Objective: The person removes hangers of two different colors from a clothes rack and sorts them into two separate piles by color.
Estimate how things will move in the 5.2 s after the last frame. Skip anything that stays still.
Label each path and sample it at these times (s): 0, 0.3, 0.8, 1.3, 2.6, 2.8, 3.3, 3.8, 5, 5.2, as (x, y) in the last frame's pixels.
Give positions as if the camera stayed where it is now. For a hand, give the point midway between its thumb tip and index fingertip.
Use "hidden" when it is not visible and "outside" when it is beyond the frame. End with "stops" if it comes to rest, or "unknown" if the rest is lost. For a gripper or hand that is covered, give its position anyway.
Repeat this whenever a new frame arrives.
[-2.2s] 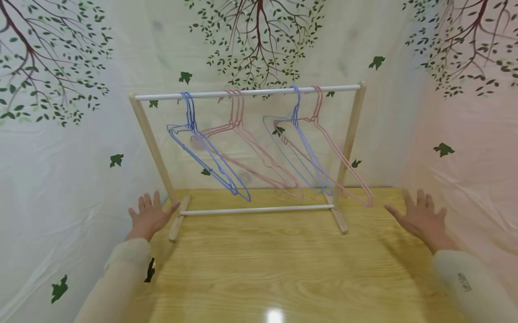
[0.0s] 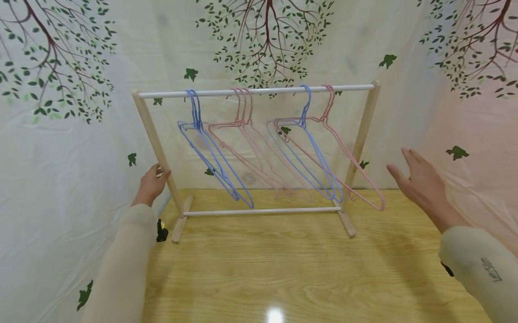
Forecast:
pink wire hanger: (330, 151) (330, 151) (330, 151) (332, 150) (350, 143) (357, 145) (370, 154) (376, 174) (423, 189) (436, 191)
right hand: (397, 156) (386, 149) (366, 143) (351, 148) (368, 145) (377, 147) (392, 163) (401, 187) (454, 218) (470, 223)

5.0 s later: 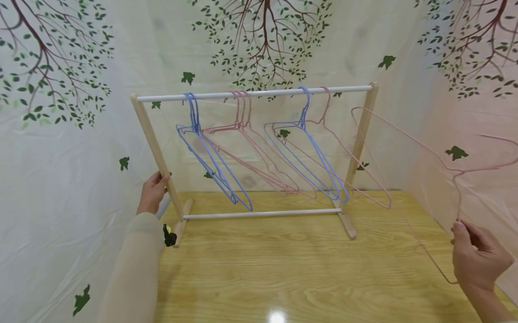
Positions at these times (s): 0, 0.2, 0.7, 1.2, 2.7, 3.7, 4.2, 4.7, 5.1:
pink wire hanger: (427, 190) (439, 193) (446, 198) (409, 212) (395, 232) (399, 237) stops
right hand: (459, 219) (475, 224) (477, 225) (432, 228) (426, 230) (401, 177) (384, 156) (356, 150) (351, 155)

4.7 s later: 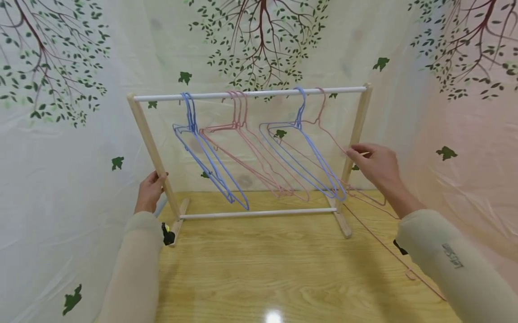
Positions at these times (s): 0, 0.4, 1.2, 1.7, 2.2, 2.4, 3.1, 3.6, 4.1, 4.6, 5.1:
pink wire hanger: (327, 151) (327, 151) (329, 149) (336, 147) (347, 159) (352, 167) (370, 180) (381, 186) (403, 190) (424, 192) (416, 202)
right hand: (350, 149) (346, 154) (354, 154) (360, 157) (367, 172) (370, 181) (390, 201) (404, 215) (427, 228) (448, 230) (438, 227)

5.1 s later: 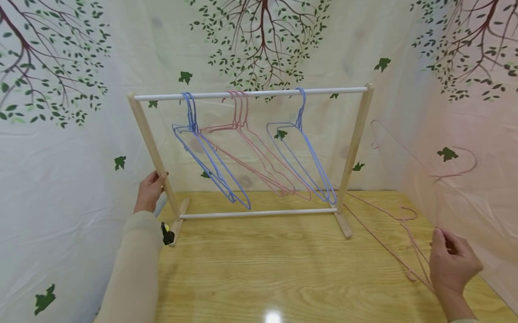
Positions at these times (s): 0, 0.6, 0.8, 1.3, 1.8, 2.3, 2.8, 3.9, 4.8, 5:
pink wire hanger: (417, 203) (392, 221) (391, 225) (393, 231) (394, 234) (391, 231) stops
right hand: (440, 228) (413, 237) (412, 238) (419, 230) (421, 229) (415, 220) (397, 198) (324, 146) (305, 143) (306, 142)

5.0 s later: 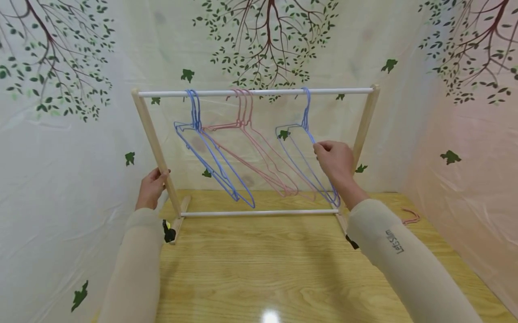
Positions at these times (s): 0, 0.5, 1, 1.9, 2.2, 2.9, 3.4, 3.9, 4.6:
light blue wire hanger: (308, 153) (309, 153) (313, 152) (327, 149) (336, 151) (355, 167) (367, 191) (377, 219) (359, 260)
right hand: (316, 145) (319, 145) (324, 143) (338, 145) (349, 148) (372, 168) (384, 194) (393, 223) (375, 257)

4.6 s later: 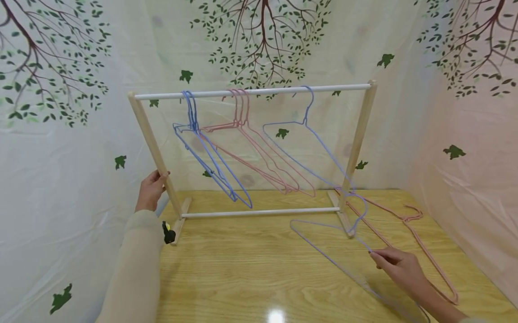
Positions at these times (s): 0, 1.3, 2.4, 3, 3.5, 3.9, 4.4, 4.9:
light blue wire hanger: (356, 258) (330, 266) (325, 264) stops
right hand: (372, 255) (354, 257) (347, 182) (333, 151) (312, 144) (315, 145) (326, 143) (333, 139)

